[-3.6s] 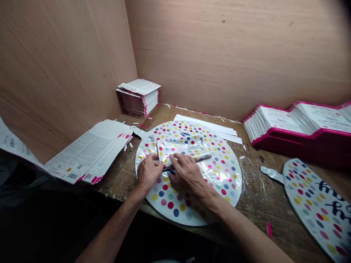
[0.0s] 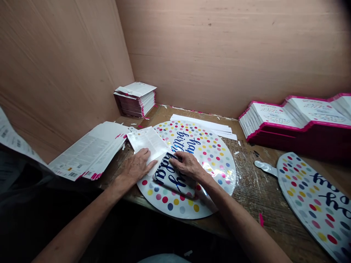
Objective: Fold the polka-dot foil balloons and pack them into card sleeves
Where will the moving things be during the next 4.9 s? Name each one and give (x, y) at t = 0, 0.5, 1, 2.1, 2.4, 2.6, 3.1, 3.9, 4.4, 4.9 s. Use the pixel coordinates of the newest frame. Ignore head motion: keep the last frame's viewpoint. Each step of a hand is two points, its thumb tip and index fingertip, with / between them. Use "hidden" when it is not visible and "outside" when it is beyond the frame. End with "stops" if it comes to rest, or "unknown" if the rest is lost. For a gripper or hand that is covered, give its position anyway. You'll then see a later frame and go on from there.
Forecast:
polka-dot foil balloon: (174, 178) (165, 168) (168, 164) (186, 179) hidden hidden hidden hidden hidden hidden
white card sleeve: (148, 144) (145, 138) (156, 134) (175, 150) (186, 155) (183, 156) (200, 185) (203, 190) (202, 186) (214, 189)
left hand: (155, 159)/(150, 158) (145, 154)/(146, 158) (159, 155)/(160, 151) (168, 150)/(189, 148) (180, 156)/(202, 157) (174, 155)/(200, 160) (205, 182)/(207, 174) (210, 192)/(212, 180) (205, 254)/(203, 222) (200, 199)/(189, 188)
right hand: (172, 159)/(175, 164) (163, 155)/(168, 150) (173, 147)/(174, 150) (188, 185)/(183, 169) (187, 173)/(182, 161) (186, 182)/(183, 169) (214, 222)/(207, 218) (213, 241)/(223, 242) (221, 241)/(214, 227) (218, 234)/(213, 216)

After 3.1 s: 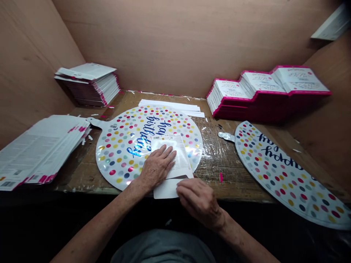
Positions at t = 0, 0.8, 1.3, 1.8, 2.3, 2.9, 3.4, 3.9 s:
white card sleeve: (171, 164) (176, 168) (174, 165) (185, 165) (158, 143) (96, 85) (88, 74) (88, 74)
left hand: (173, 160)/(176, 153) (179, 168)/(181, 158) (174, 219)/(172, 195) (170, 176)/(159, 169) (155, 161)/(153, 157) (79, 89)/(77, 91) (60, 56)/(60, 58) (99, 73)/(85, 67)
right hand: (180, 191)/(174, 190) (182, 206)/(191, 205) (187, 204)/(182, 196) (186, 200)/(182, 187) (158, 170)/(162, 168) (126, 195)/(118, 191) (114, 100)/(113, 106) (100, 75)/(96, 80)

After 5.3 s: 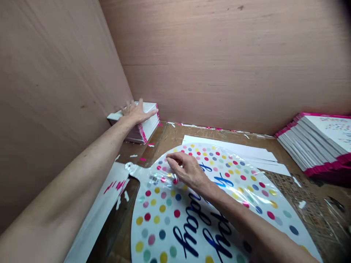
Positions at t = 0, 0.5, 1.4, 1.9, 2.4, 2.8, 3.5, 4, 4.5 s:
polka-dot foil balloon: (214, 208) (230, 241) outside outside outside outside outside outside (250, 252)
right hand: (168, 158)/(164, 159) (136, 198)/(138, 194) (162, 211)/(162, 217) (200, 214)/(203, 220) unknown

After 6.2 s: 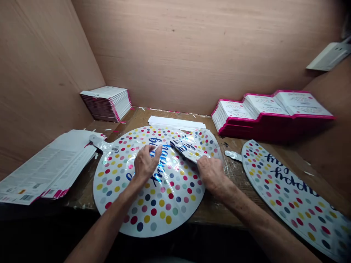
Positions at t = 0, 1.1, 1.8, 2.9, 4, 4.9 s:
polka-dot foil balloon: (195, 146) (162, 161) (160, 188) (169, 165) (171, 193) (180, 192)
white card sleeve: hidden hidden hidden (48, 163) (51, 163) (134, 158)
left hand: (163, 146)/(157, 149) (145, 170)/(144, 167) (138, 180)/(156, 176) (155, 167)/(150, 162) (75, 162)/(70, 169) (141, 167)/(137, 165)
right hand: (198, 169)/(196, 167) (169, 157)/(176, 165) (163, 208)/(151, 204) (170, 157)/(175, 151) (162, 174)/(168, 180) (174, 172)/(180, 179)

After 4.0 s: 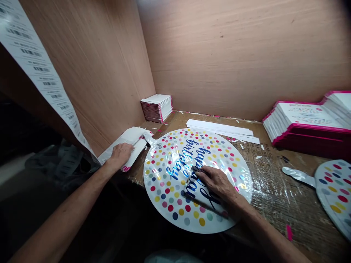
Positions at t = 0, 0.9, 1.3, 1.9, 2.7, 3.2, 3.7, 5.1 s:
polka-dot foil balloon: (206, 193) (217, 195) (213, 193) (205, 187) (203, 175) (198, 185) hidden hidden
white card sleeve: (123, 146) (175, 152) (187, 158) (187, 150) (188, 151) (191, 150) (200, 168) (237, 200)
left hand: (135, 148)/(131, 153) (179, 162)/(175, 160) (185, 166)/(190, 163) (186, 165)/(186, 169) (192, 165)/(186, 162) (181, 159)/(210, 161) (198, 177)/(210, 188) (226, 198)/(228, 186)
right hand: (198, 172)/(203, 180) (211, 173)/(217, 182) (204, 173)/(212, 181) (203, 168)/(206, 162) (202, 194)/(209, 168) (198, 186)/(193, 173) (202, 203)/(191, 188) (249, 251)/(245, 233)

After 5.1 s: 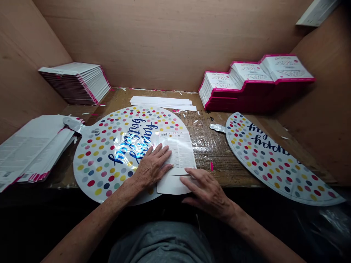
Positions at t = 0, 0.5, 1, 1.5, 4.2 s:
white card sleeve: (175, 162) (174, 157) (160, 145) (95, 123) (48, 57)
left hand: (171, 165)/(173, 154) (167, 173)/(163, 179) (162, 159)/(159, 157) (115, 146)/(118, 148) (139, 210)/(143, 211)
right hand: (187, 196)/(185, 184) (182, 174)/(181, 171) (171, 172)/(168, 166) (131, 156)/(135, 160) unknown

